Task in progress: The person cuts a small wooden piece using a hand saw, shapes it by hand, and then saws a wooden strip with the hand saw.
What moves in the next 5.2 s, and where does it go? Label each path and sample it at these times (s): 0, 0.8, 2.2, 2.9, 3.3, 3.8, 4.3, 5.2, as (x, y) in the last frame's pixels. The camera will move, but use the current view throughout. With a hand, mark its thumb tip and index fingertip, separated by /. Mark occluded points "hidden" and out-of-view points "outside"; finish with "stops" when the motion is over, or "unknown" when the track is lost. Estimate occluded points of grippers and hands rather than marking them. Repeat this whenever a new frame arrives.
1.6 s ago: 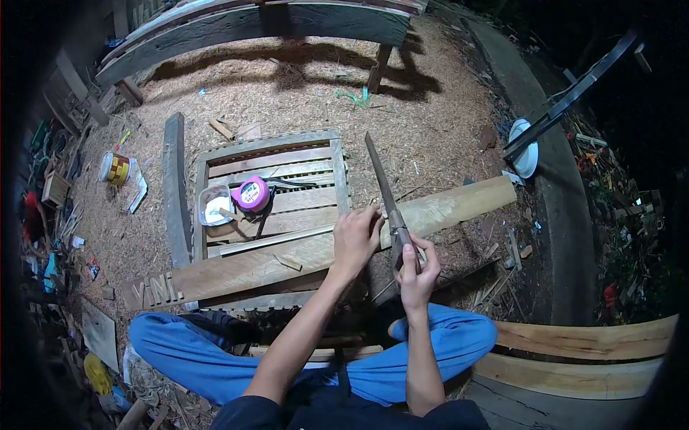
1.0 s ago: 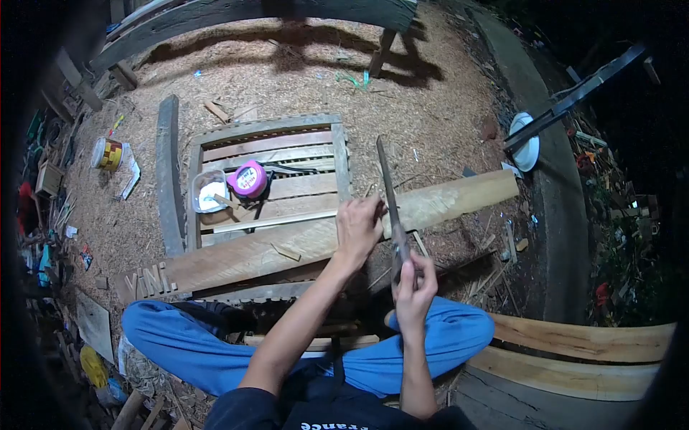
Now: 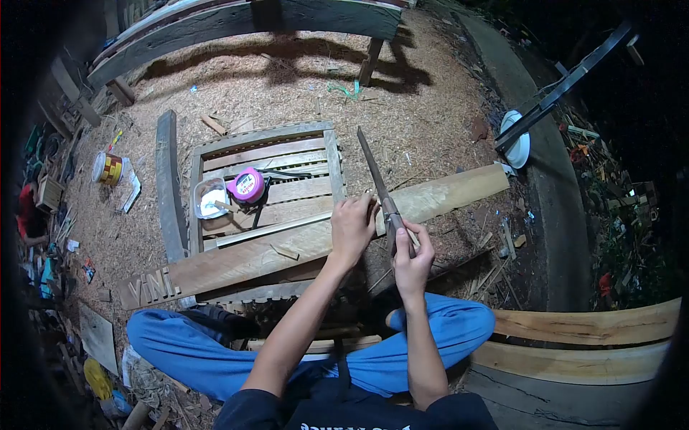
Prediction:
hand saw with wooden handle: (388, 202) (418, 205) (407, 213) (386, 199) (386, 200) (396, 241) (395, 241) (392, 194)
right hand: (399, 230)/(400, 223) (432, 256)/(433, 243) (422, 270)/(426, 256) (400, 227)/(403, 221) (402, 228)/(402, 222) (412, 283)/(410, 277) (406, 292)/(410, 282) (408, 226)/(408, 221)

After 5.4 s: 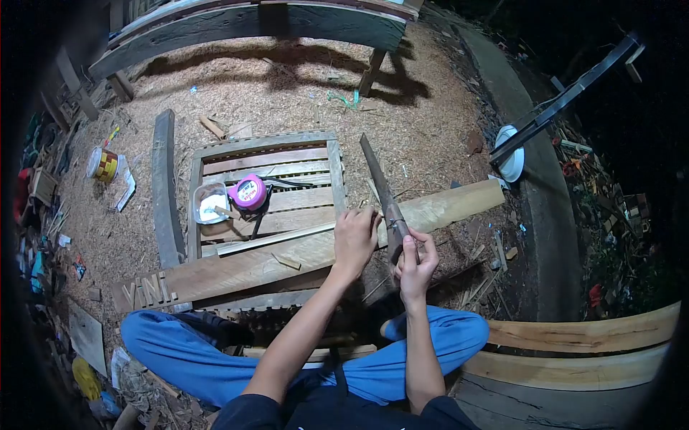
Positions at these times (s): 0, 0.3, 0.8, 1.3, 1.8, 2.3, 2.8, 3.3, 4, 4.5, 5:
hand saw with wooden handle: (390, 207) (387, 208) (392, 227) (397, 254) (425, 217) (393, 210) (386, 208) (395, 234) (404, 211) (391, 204) (390, 207)
right hand: (407, 237)/(406, 232) (403, 235)/(401, 232) (405, 258)/(403, 254) (405, 302)/(410, 292) (438, 266)/(440, 254) (408, 239)/(406, 233) (398, 237)/(398, 234) (412, 271)/(413, 263) (419, 248)/(420, 240) (406, 236)/(406, 230) (411, 235)/(409, 230)

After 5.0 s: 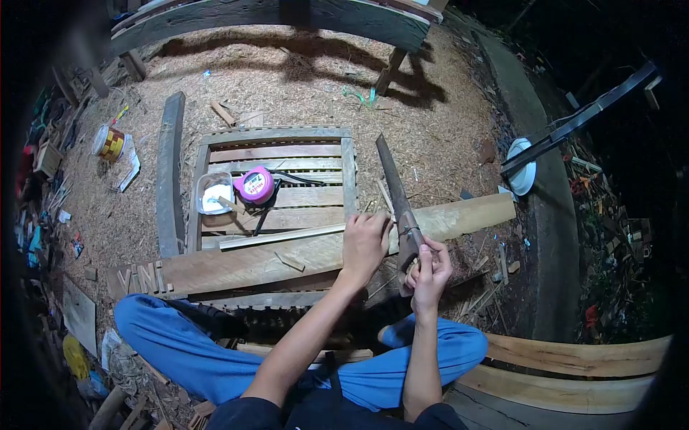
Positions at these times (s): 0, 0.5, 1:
hand saw with wooden handle: (404, 214) (400, 213) (405, 254)
right hand: (422, 246)/(421, 239) (411, 249)/(410, 244) (412, 300)/(416, 292)

